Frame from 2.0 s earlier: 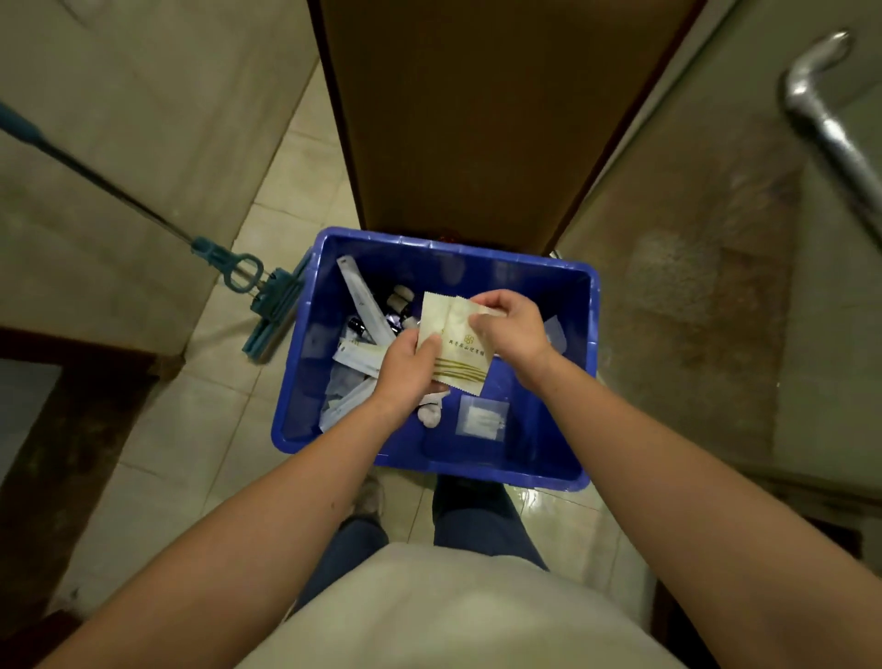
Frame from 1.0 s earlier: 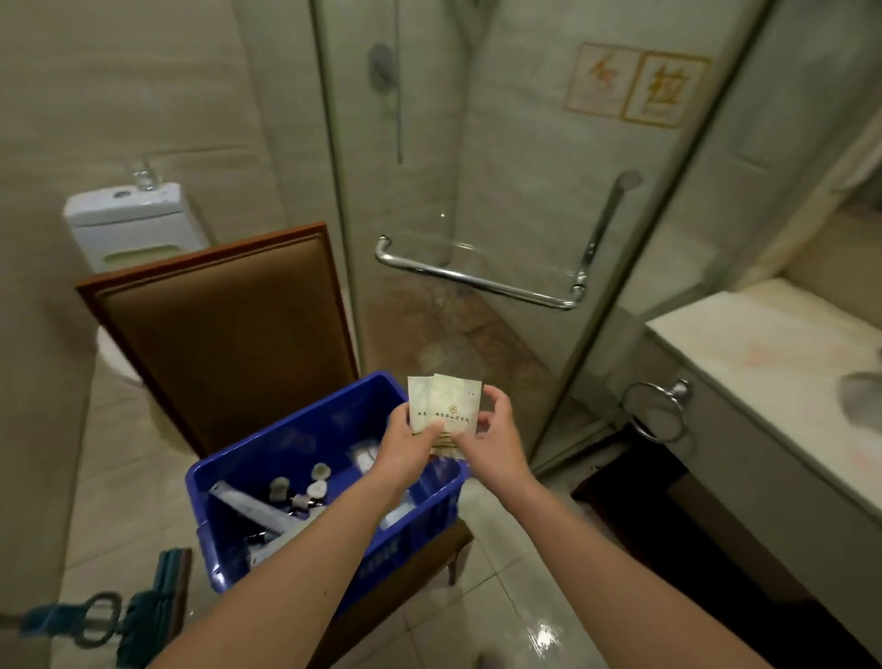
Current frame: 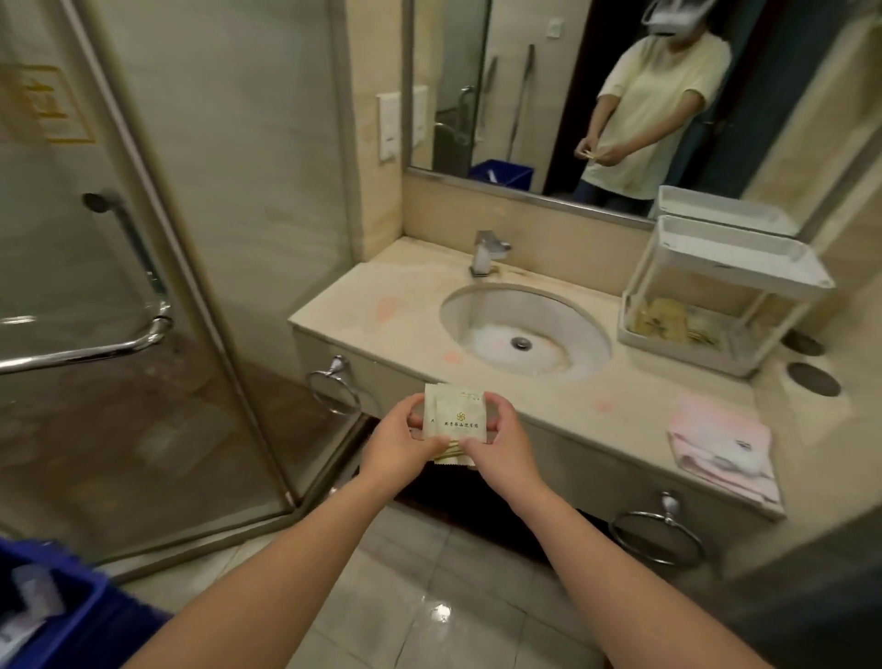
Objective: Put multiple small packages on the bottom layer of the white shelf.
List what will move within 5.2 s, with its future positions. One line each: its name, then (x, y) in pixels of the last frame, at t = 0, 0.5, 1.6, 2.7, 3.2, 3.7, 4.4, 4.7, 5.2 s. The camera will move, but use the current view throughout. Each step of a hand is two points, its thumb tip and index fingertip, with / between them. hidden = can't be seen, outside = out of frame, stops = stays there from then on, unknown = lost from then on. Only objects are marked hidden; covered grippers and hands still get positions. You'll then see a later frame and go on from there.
stack of cream paper packets: (455, 421) (570, 421) (658, 341) (712, 322) stops
left hand: (450, 441)/(432, 397) (565, 432)/(543, 383) (646, 350)/(640, 318) (708, 328)/(695, 310) (701, 323)/(697, 307) (696, 325)/(696, 308) (623, 331)/(625, 309) (549, 332)/(550, 312) (442, 325)/(434, 306)
right hand: (464, 444)/(481, 394) (579, 441)/(601, 403) (658, 357)/(686, 337) (719, 327)/(736, 319) (719, 330)/(723, 330) (714, 329)/(728, 318) (656, 346)/(672, 336) (581, 344)/(601, 329) (466, 327)/(474, 306)

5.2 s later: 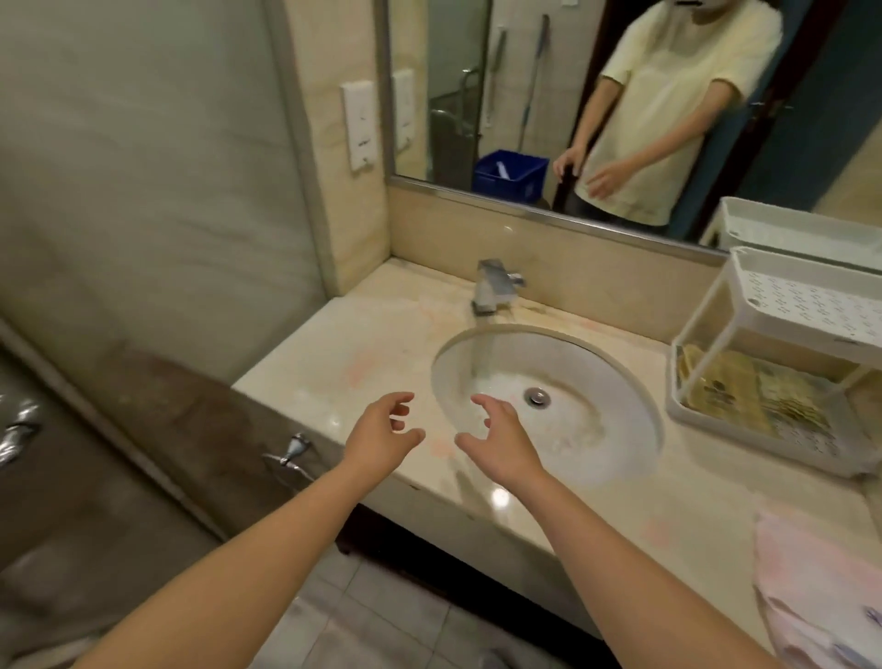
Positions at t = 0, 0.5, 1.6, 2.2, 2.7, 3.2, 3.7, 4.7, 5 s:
left hand: (424, 427)/(413, 394) (327, 446)/(303, 423) outside outside outside outside outside outside outside
right hand: (458, 433)/(472, 393) (359, 428)/(352, 392) outside outside outside outside outside outside outside

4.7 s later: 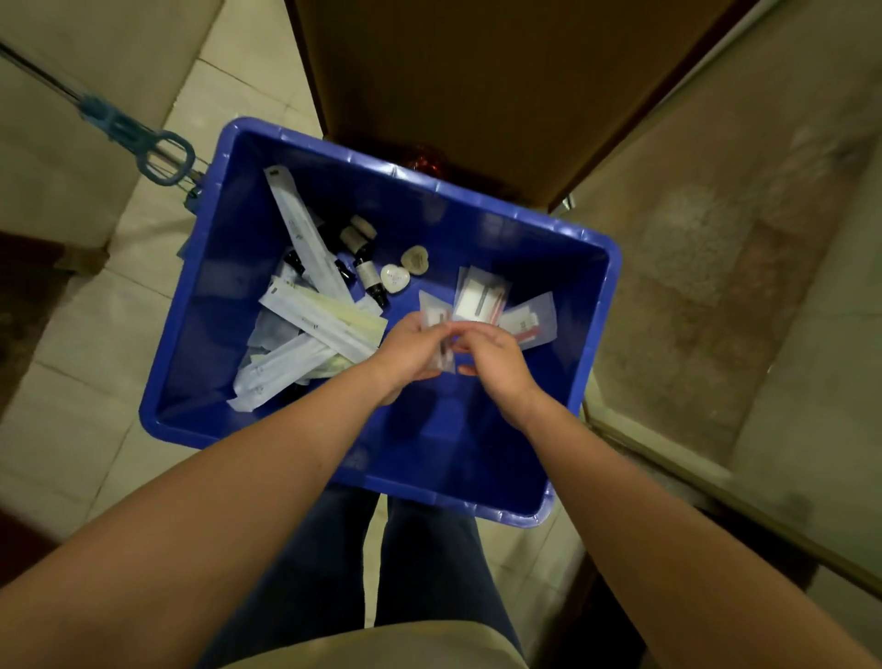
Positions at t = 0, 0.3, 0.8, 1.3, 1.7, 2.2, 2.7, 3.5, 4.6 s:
clear cotton swab packet: (437, 328) (435, 323) (432, 332) (426, 332) (396, 328) (388, 309) (408, 319) outside outside
clear cotton swab packet: (529, 321) (529, 321) (509, 326) (487, 330) (463, 342) (488, 348) (516, 410) outside outside
left hand: (448, 320)/(454, 325) (428, 332)/(436, 321) (426, 336)/(431, 329) (418, 337)/(424, 327) (386, 334)/(395, 319) (383, 316)/(392, 287) (404, 313)/(434, 282) outside outside
right hand: (461, 341)/(440, 338) (485, 318)/(479, 301) (514, 338)/(505, 302) (501, 326)/(500, 303) (473, 342)/(467, 328) (484, 336)/(487, 330) (588, 427)/(536, 406) outside outside

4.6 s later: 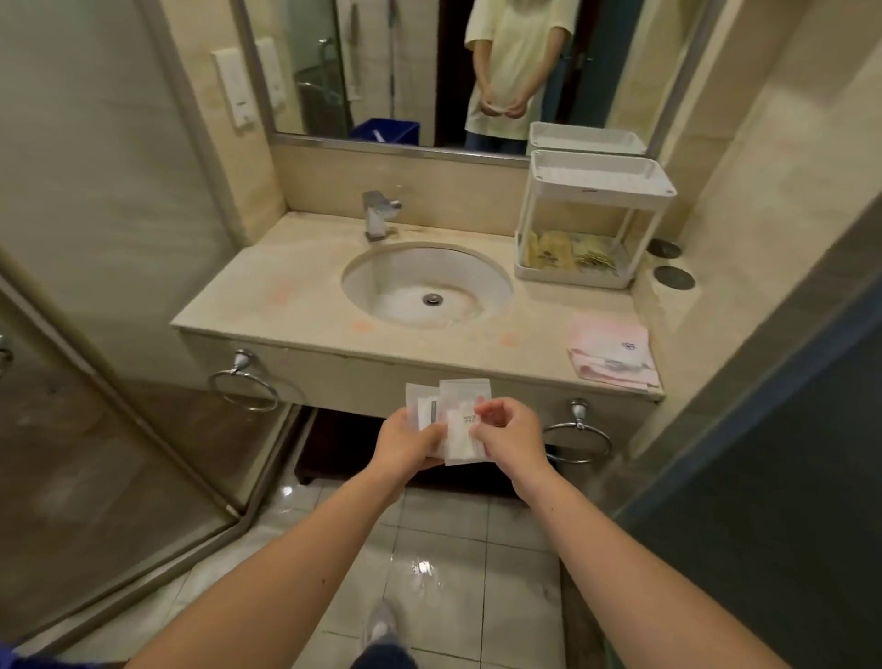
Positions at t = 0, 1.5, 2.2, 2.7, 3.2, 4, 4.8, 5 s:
clear cotton swab packet: (425, 414) (581, 242) (589, 251) (588, 252) (588, 247) (594, 239) hidden hidden
clear cotton swab packet: (464, 419) (593, 243) (594, 251) (591, 252) (593, 246) (598, 239) hidden hidden
left hand: (446, 424)/(444, 414) (572, 270)/(568, 248) (580, 257)/(582, 257) (579, 259)/(580, 267) (569, 261)/(579, 254) (485, 274)/(483, 259) (308, 356)/(296, 341) (243, 405)/(226, 390)
right hand: (476, 433)/(475, 416) (590, 272)/(596, 249) (598, 263)/(595, 264) (596, 263)/(592, 268) (591, 263)/(592, 258) (508, 273)/(508, 255) (339, 338)/(323, 319) (277, 384)/(253, 362)

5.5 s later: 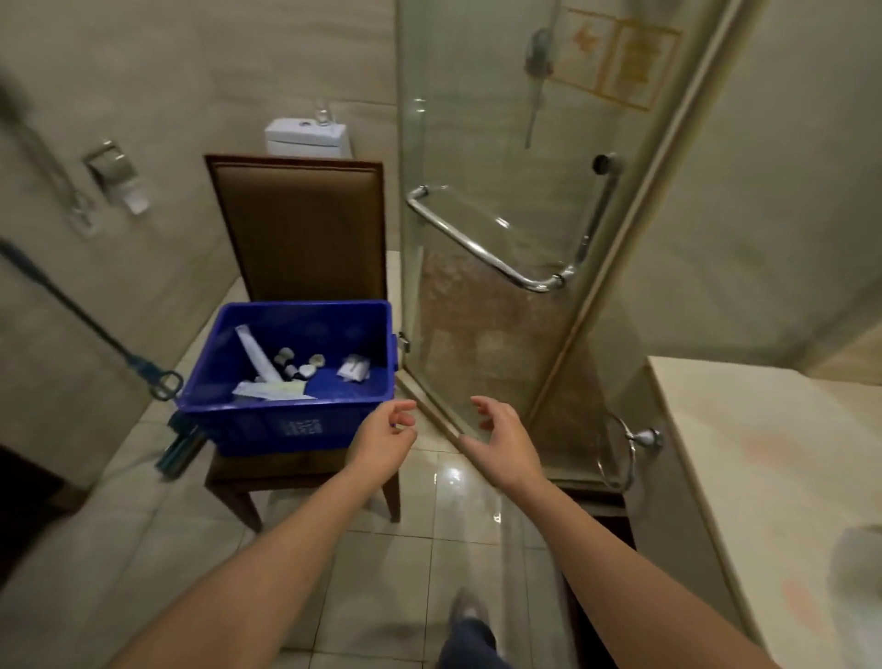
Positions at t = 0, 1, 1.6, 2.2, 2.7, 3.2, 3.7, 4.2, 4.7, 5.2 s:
pair of clear cotton swab packets: (354, 368) (354, 368) (354, 368) (354, 368) (354, 367) (341, 353) (371, 327) (447, 372) (521, 474) (650, 636)
left hand: (414, 426)/(415, 401) (325, 348)/(320, 336) (317, 343)/(318, 337) (337, 365)/(341, 360) (336, 371)/(343, 364) (323, 355)/(327, 355) (356, 320)/(360, 326) (428, 353)/(429, 358) (503, 459)/(518, 443) (622, 615)/(652, 582)
right hand: (458, 434)/(470, 394) (365, 330)/(364, 309) (348, 332)/(354, 325) (360, 362)/(378, 359) (355, 366)/(357, 366) (349, 349)/(347, 345) (382, 327)/(382, 319) (466, 387)/(471, 376) (530, 499)/(549, 484) outside

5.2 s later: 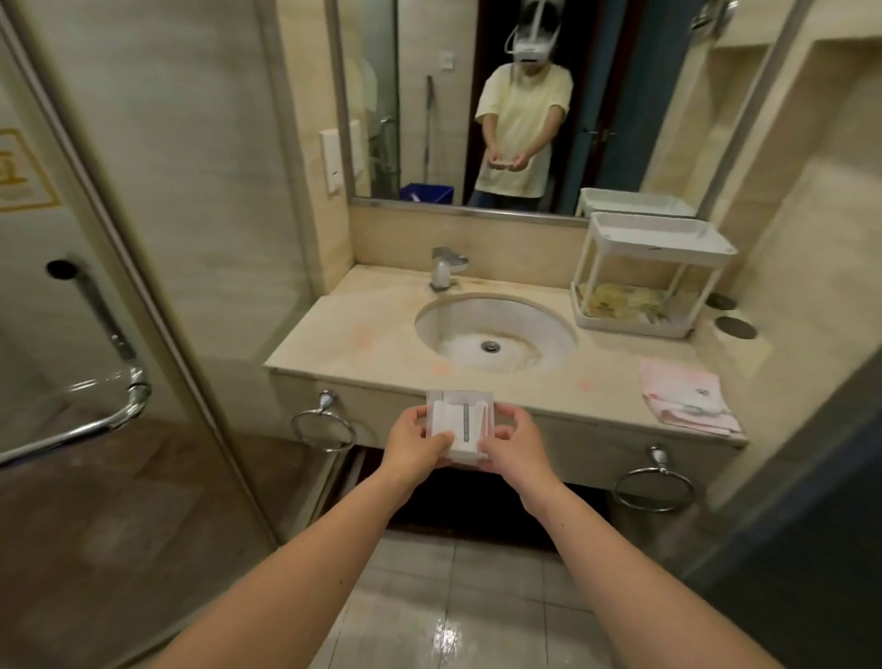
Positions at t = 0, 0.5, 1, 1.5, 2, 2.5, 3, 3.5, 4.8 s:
pair of clear cotton swab packets: (460, 425) (569, 391) (611, 339) (651, 312) stops
left hand: (449, 436)/(435, 412) (555, 397)/(557, 365) (601, 336)/(594, 311) (642, 314)/(630, 296) (653, 309)/(650, 298) (649, 314)/(650, 306) (647, 314)/(655, 312) (644, 316)/(654, 313) (513, 333)/(514, 319)
right hand: (481, 445)/(492, 407) (595, 413)/(606, 381) (625, 347)/(641, 328) (666, 314)/(673, 297) (678, 306)/(676, 297) (671, 313)/(670, 306) (674, 316)/(667, 317) (671, 325)/(665, 320) (534, 329)/(529, 315)

